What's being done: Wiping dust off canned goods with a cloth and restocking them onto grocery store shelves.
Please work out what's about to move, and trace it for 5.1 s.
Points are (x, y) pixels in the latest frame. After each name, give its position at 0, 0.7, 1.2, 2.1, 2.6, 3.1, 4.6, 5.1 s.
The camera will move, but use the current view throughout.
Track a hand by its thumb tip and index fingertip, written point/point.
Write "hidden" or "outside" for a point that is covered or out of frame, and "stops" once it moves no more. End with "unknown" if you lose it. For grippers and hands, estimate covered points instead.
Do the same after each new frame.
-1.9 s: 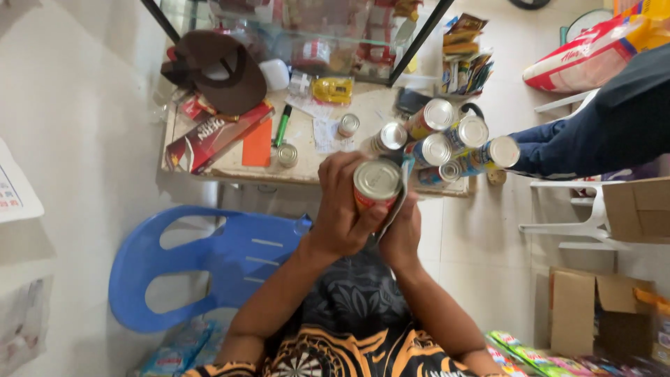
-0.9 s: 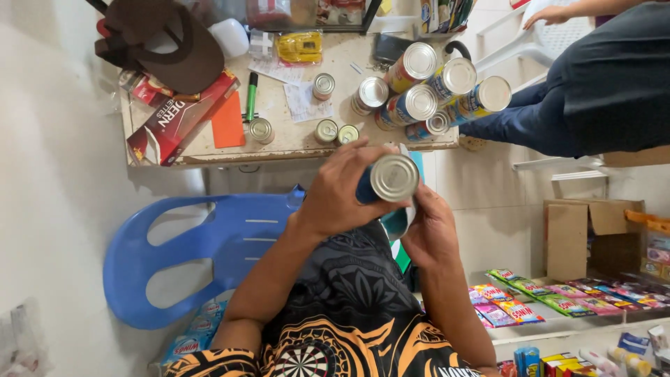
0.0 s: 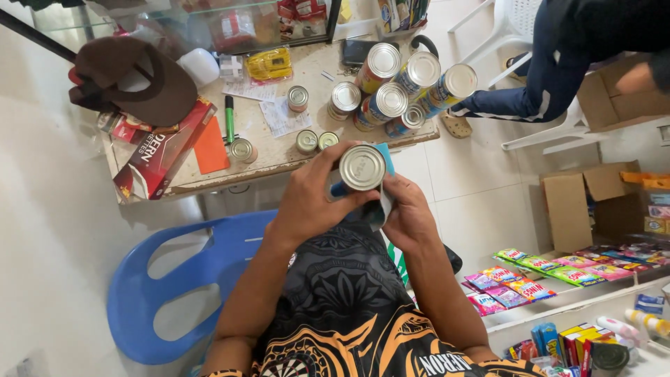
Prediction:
orange and yellow Holiday can: (359, 171) (374, 173) (421, 177) (433, 194) (408, 188) (384, 184) (410, 225) (413, 208)
blue and grey cloth: (377, 199) (385, 200) (392, 229) (409, 233) (415, 224) (381, 234) (408, 253) (391, 247)
left hand: (378, 197)/(357, 143) (402, 199)/(380, 137) (435, 204)/(428, 143) (441, 230)/(440, 164) (427, 226)/(408, 157) (407, 219)/(378, 151) (426, 260)/(431, 187) (428, 249)/(426, 168)
right hand: (388, 174)/(377, 178) (401, 175)/(387, 177) (428, 189)/(410, 188) (441, 206)/(429, 193) (424, 209)/(411, 198) (393, 201)/(374, 196) (429, 199)/(398, 207) (446, 187)/(396, 194)

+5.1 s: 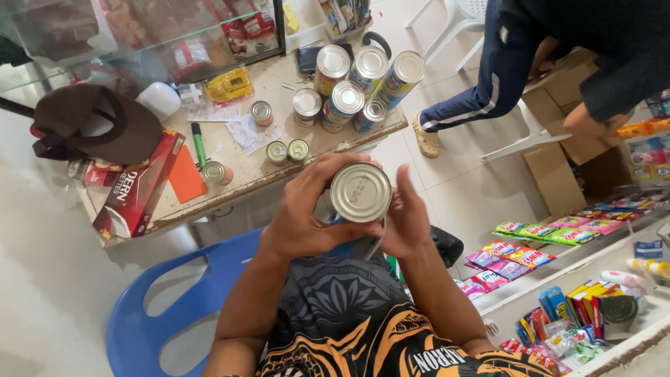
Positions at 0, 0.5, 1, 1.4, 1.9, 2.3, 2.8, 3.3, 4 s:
orange and yellow Holiday can: (359, 194) (345, 181) (336, 176) (329, 173) (336, 185) (332, 180) (343, 193) (330, 197) (307, 195)
blue and grey cloth: (366, 239) (364, 226) (363, 218) (362, 213) (370, 206) (375, 191) (375, 170) (369, 164) (360, 236)
left hand: (382, 230)/(362, 153) (372, 209)/(342, 141) (370, 204)/(334, 143) (363, 193)/(322, 138) (366, 209)/(335, 154) (366, 209)/(330, 149) (369, 217)/(344, 158) (357, 225)/(329, 162) (341, 220)/(305, 155)
right hand: (408, 171)/(361, 186) (408, 160)/(363, 166) (381, 170)/(349, 172) (379, 169)/(346, 167) (381, 167)/(356, 162) (395, 170)/(368, 166) (389, 172)/(369, 172) (381, 171)/(365, 175) (371, 163)/(354, 165)

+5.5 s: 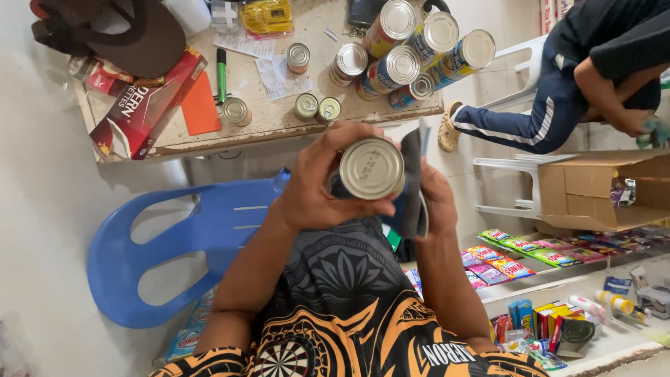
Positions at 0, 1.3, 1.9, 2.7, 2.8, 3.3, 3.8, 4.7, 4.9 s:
orange and yellow Holiday can: (371, 171) (382, 194) (385, 164) (385, 185) (379, 176) (382, 160) (381, 147) (366, 145) (363, 148)
blue and grey cloth: (409, 186) (399, 228) (401, 203) (394, 218) (383, 222) (391, 207) (384, 206) (453, 142) (404, 149)
left hand: (395, 213)/(377, 133) (402, 234)/(397, 152) (404, 214)/(392, 118) (398, 236)/(385, 142) (398, 226)/(380, 129) (401, 209)/(379, 111) (399, 197)/(378, 102) (394, 174)/(366, 110) (394, 175)/(373, 114)
right hand: (426, 150)/(403, 165) (396, 172)/(388, 185) (417, 168)/(397, 163) (399, 166)/(380, 164) (392, 180)/(374, 171) (413, 176)/(389, 171) (409, 179)/(387, 171) (478, 184)/(474, 161) (392, 193)/(398, 177)

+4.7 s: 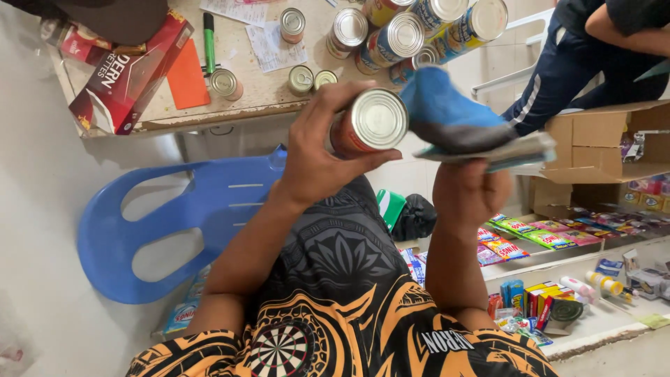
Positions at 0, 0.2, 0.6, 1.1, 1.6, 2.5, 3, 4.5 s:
orange and yellow Holiday can: (368, 124) (365, 127) (368, 138) (365, 139) (375, 128) (379, 110) (366, 118) (427, 136)
blue and grey cloth: (461, 124) (409, 130) (398, 134) (397, 150) (431, 129) (401, 134) (390, 149) (427, 168)
left hand: (397, 156)/(370, 85) (397, 157)/(377, 91) (407, 158)/(393, 98) (401, 157)/(391, 103) (400, 165)/(389, 91) (371, 122)/(377, 76) (355, 129)/(362, 80) (417, 131)/(431, 88)
right hand: (485, 168)/(481, 144) (394, 176)/(401, 160) (389, 178)/(384, 149) (396, 192)/(387, 160) (413, 167)/(415, 157) (363, 155)/(390, 113) (389, 147)/(404, 134) (387, 193)/(397, 169)

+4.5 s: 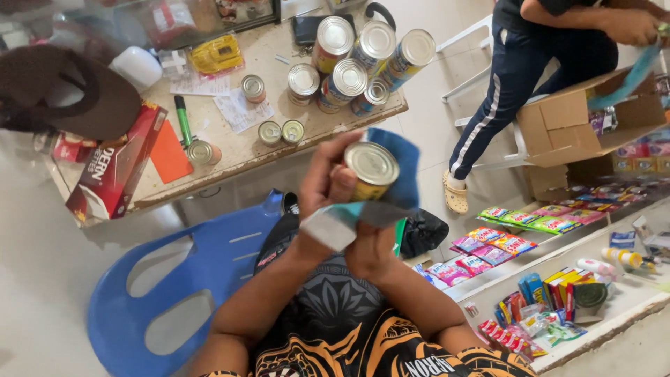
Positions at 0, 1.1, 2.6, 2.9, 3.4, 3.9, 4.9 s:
orange and yellow Holiday can: (368, 173) (349, 162) (316, 217) (324, 227) (302, 238) (298, 249) (311, 261)
blue and grey cloth: (389, 194) (356, 111) (356, 211) (352, 189) (342, 236) (344, 235) (348, 235)
left hand: (354, 173)/(364, 131) (390, 154)/(322, 144) (335, 230)/(285, 195) (366, 236)/(305, 200) (322, 251)/(283, 219) (312, 265)/(273, 227) (332, 278)/(293, 242)
right hand: (360, 223)/(363, 201) (378, 156)/(355, 139) (351, 223)/(339, 226) (343, 214)/(336, 220) (339, 239)/(336, 246) (337, 239)/(333, 245) (342, 234)/(338, 249)

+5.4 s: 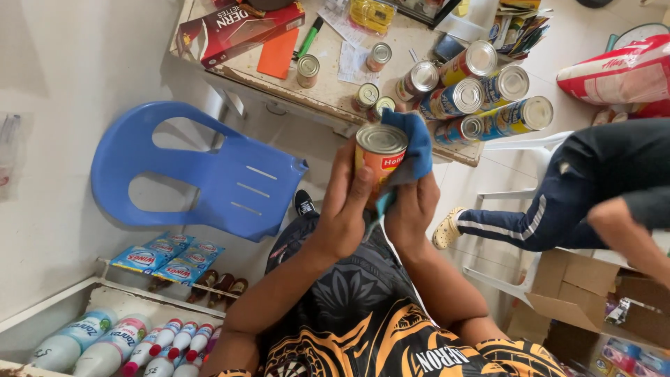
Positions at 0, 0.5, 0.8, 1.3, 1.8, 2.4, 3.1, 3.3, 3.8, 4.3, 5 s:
orange and yellow Holiday can: (379, 154) (389, 172) (353, 157) (351, 152) (356, 150) (351, 166) (348, 154) (361, 161) (364, 177) (347, 156) (392, 149)
blue and grey cloth: (412, 152) (425, 143) (381, 188) (388, 183) (388, 176) (384, 181) (380, 200) (376, 202) (388, 198) (377, 188) (378, 204)
left hand: (373, 167)/(374, 128) (398, 188)/(393, 150) (350, 164)/(346, 127) (353, 156)/(343, 115) (371, 167)/(348, 113) (361, 197)/(345, 132) (382, 175)/(341, 126) (385, 180)/(354, 131) (386, 195)/(365, 142) (375, 177)/(340, 128) (391, 133)/(391, 106)
right hand: (406, 168)/(408, 138) (429, 145)/(411, 121) (378, 183)/(367, 170) (374, 192)/(364, 189) (386, 182)/(368, 194) (377, 174)/(363, 155) (392, 170)/(377, 169) (393, 161)/(379, 162) (403, 158)/(388, 162) (396, 167)/(381, 173) (411, 157)/(394, 143)

